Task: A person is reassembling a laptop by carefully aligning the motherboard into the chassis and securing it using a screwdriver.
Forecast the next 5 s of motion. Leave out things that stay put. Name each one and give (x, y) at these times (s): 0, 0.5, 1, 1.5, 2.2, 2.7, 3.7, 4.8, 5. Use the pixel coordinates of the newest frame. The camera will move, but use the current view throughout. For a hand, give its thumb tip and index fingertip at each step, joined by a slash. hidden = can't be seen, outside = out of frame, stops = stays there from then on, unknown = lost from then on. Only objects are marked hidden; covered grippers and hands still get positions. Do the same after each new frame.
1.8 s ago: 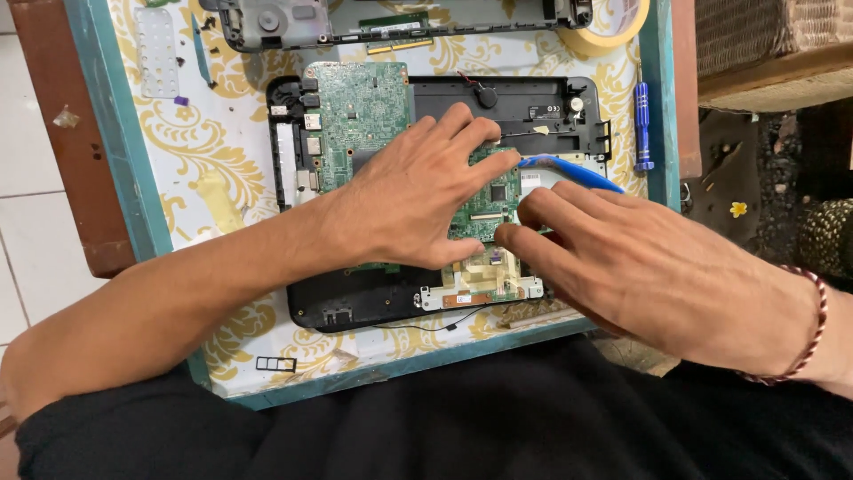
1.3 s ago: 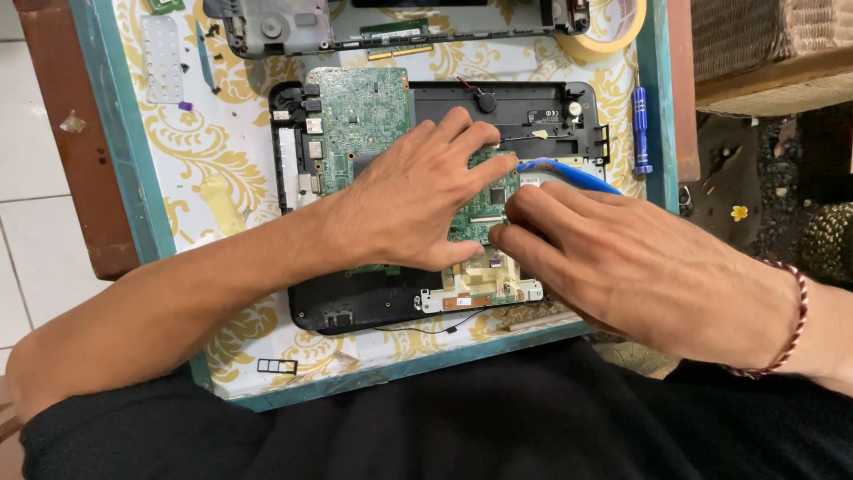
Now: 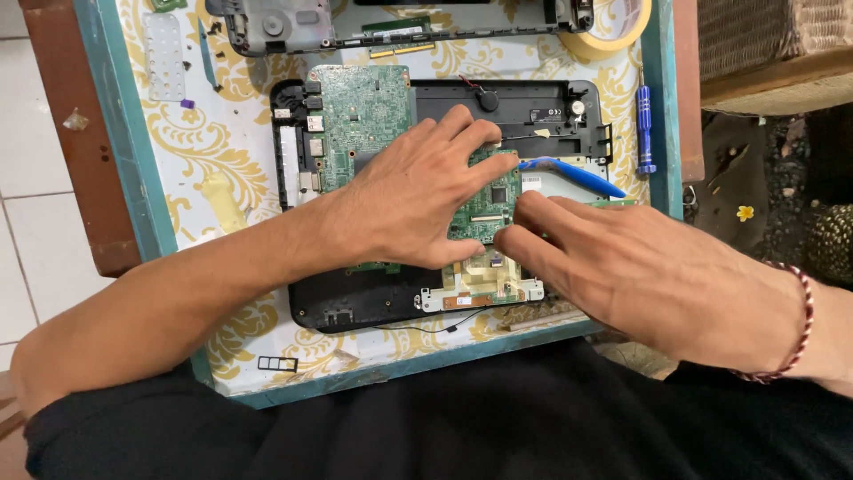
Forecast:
green laptop motherboard: (464, 209) (462, 209) (463, 209) (465, 209) (466, 208) (467, 211) (472, 208) (491, 208) (493, 210)
left hand: (480, 250)/(511, 159) (479, 251)/(511, 159) (481, 250)/(511, 160) (483, 250)/(514, 159) (484, 250)/(516, 158) (484, 250)/(517, 155) (476, 240)/(522, 142) (488, 210)/(480, 213) (488, 213)/(480, 214)
right hand: (568, 255)/(532, 253) (564, 251)/(542, 251) (537, 247)/(535, 244) (543, 233)/(536, 236) (550, 248)/(519, 243) (573, 253)/(523, 247) (586, 244)/(537, 257) (567, 58)/(551, 53) (574, 59)/(556, 49)

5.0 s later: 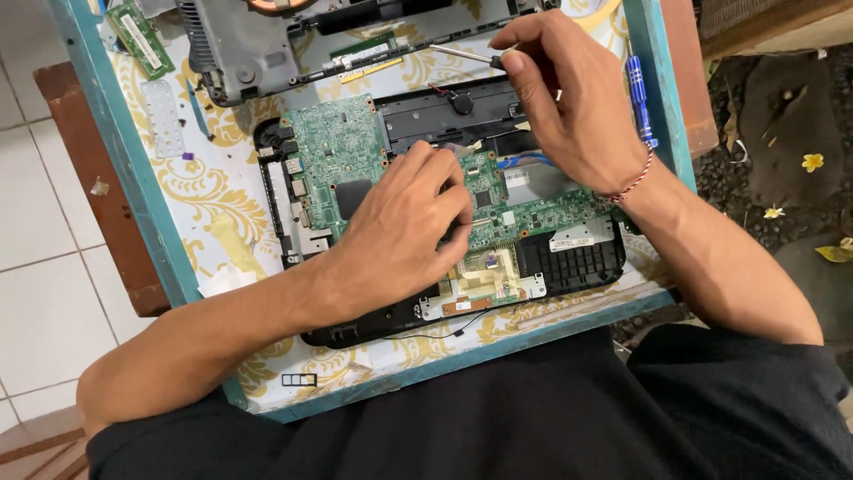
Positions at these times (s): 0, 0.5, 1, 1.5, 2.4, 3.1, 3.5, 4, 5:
green laptop motherboard: (478, 213) (445, 205) (444, 201) (425, 208) stops
red and black handled screwdriver: (493, 61) (487, 73) (480, 80) (481, 74) (520, 149) (514, 109) (497, 116) (483, 106) (463, 102)
blue display cable: (522, 157) (522, 157) (522, 157) (522, 157) (487, 160) (457, 114) (445, 124) (442, 126) (423, 129)
left hand: (464, 220)/(454, 223) (470, 239)/(453, 174) (471, 224)/(447, 173) (429, 143)/(427, 128) (424, 165)/(394, 176) (425, 165)/(398, 173) (412, 126)/(401, 127) (392, 85)/(394, 79) (375, 66)/(380, 60)
right hand: (513, 58)/(502, 48) (502, 66)/(492, 65) (491, 72)/(491, 74) (493, 69)/(492, 70) (508, 174)/(510, 145) (509, 120)/(506, 98) (499, 125)/(489, 103) (483, 109)/(479, 92) (472, 111)/(468, 89)

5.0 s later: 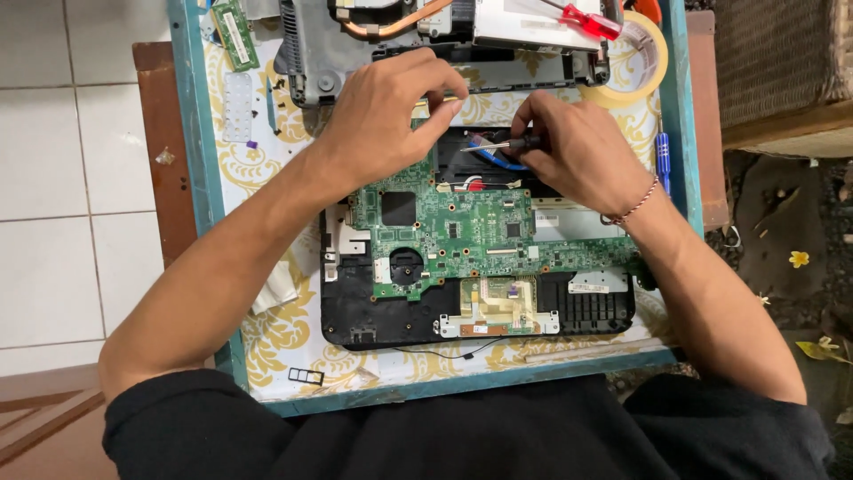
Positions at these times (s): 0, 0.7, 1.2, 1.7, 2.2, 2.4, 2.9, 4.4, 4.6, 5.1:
red and black handled screwdriver: (514, 144) (513, 148) (524, 140) (542, 132) (551, 149) (545, 161) (547, 161) (552, 166) stops
left hand: (454, 100)/(460, 96) (465, 132)/(469, 129) (462, 130)/(469, 121) (467, 121)/(466, 120) (491, 136)/(486, 141) (495, 140)/(494, 147) (500, 147)/(497, 153) (498, 147)/(505, 145) stops
right hand: (521, 154)/(522, 134) (517, 152)/(504, 129) (535, 145)/(520, 127) (555, 145)/(532, 130) (513, 137)/(509, 127) (505, 147)/(509, 147) (509, 155)/(513, 155) (513, 145)/(512, 154) stops

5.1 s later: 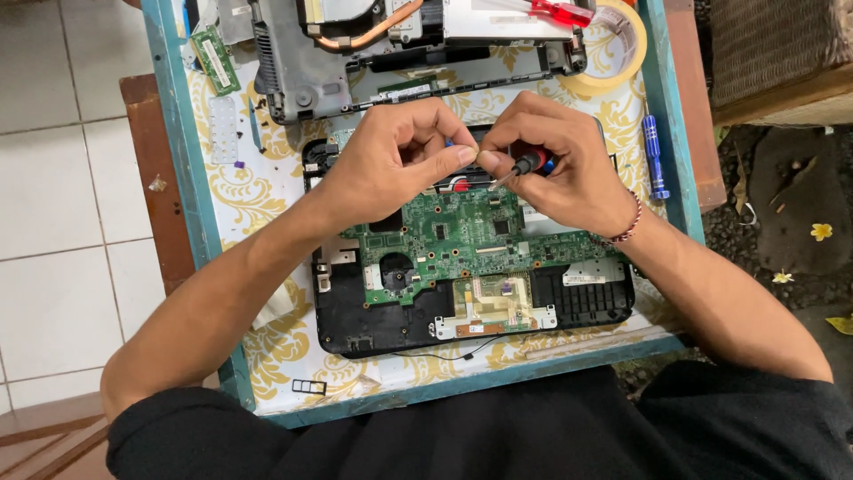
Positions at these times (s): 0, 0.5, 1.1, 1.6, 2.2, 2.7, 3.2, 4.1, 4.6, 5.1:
red and black handled screwdriver: (522, 165) (522, 156) (520, 159) (518, 142) (522, 115) (512, 116) (522, 108) (528, 104) (526, 108) (534, 104)
black coin battery with wires: hidden hidden hidden hidden (481, 147) (470, 136) stops
left hand: (466, 152)/(473, 149) (475, 143)/(471, 150) (476, 148)/(471, 154) (466, 148)/(466, 134) (473, 153)/(466, 157) (463, 128)/(459, 140) (468, 138)/(454, 143) (470, 138)/(460, 139) (468, 136)/(464, 136) (466, 131)/(465, 127)
right hand: (480, 149)/(482, 160) (485, 150)/(487, 154) (480, 155)/(488, 160) (490, 150)/(499, 144) (494, 134)/(495, 125) (486, 137)/(492, 127) (489, 134)/(507, 116) (484, 132)/(519, 119) (484, 128)/(524, 116) (483, 131)/(529, 117)

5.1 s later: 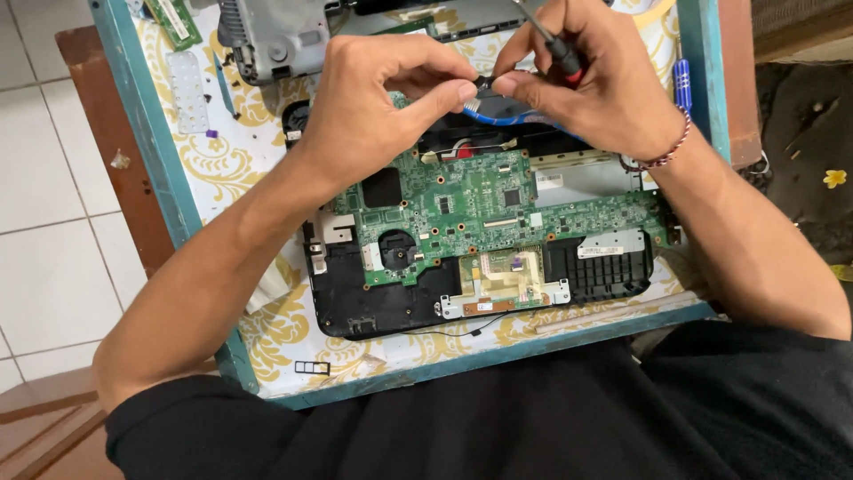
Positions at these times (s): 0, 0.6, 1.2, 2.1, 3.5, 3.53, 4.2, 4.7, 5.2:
red and black handled screwdriver: (556, 47) (528, 68) (526, 69) (518, 83) (524, 61) (524, 60) (515, 76) (514, 80) (514, 86)
black coin battery with wires: (481, 84) (472, 91) (469, 91) (463, 95) (450, 81) (450, 81) (449, 95) stops
left hand: (476, 84)/(475, 80) (466, 94)/(466, 86) (467, 99)/(467, 65) (479, 106)/(474, 84) (461, 87)/(479, 77) (461, 87)/(479, 79) (472, 93)/(464, 92) (474, 96)/(467, 95) (478, 99)/(471, 102)
right hand: (493, 83)/(550, 64) (480, 93)/(492, 72) (486, 86)/(504, 83) (489, 93)/(496, 88) (494, 77)/(502, 75) (493, 77)/(500, 78) (489, 88)/(495, 87) (482, 98)/(495, 92) (487, 103)/(500, 99)

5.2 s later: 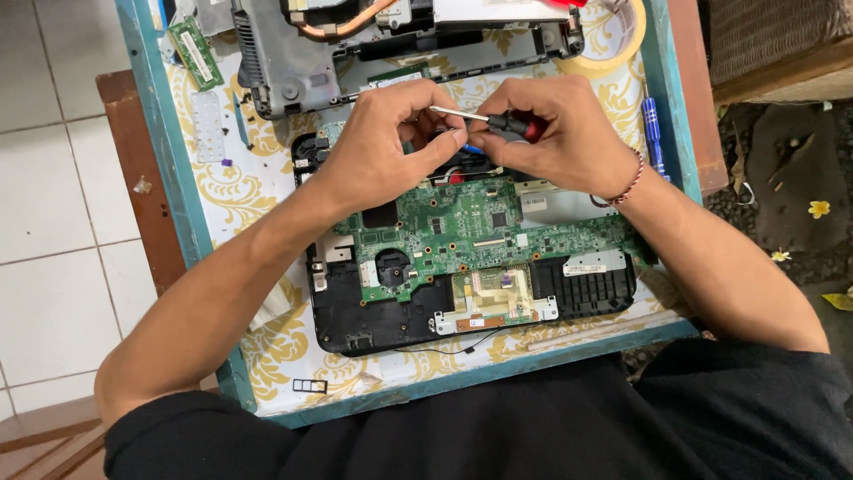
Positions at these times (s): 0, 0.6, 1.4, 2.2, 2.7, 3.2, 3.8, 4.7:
left hand: (465, 133)/(459, 136) (464, 136)/(454, 138) (457, 130)/(453, 130) (456, 124)/(454, 123) (454, 117)/(452, 125) (457, 120)/(453, 123) (458, 120)/(458, 128) (452, 111)/(449, 118)
right hand: (474, 137)/(485, 133) (476, 141)/(491, 136) (471, 133)/(478, 118) (471, 130)/(485, 110) (473, 121)/(485, 105) (473, 126)/(481, 113) (474, 126)/(484, 109) (472, 120)/(484, 100)

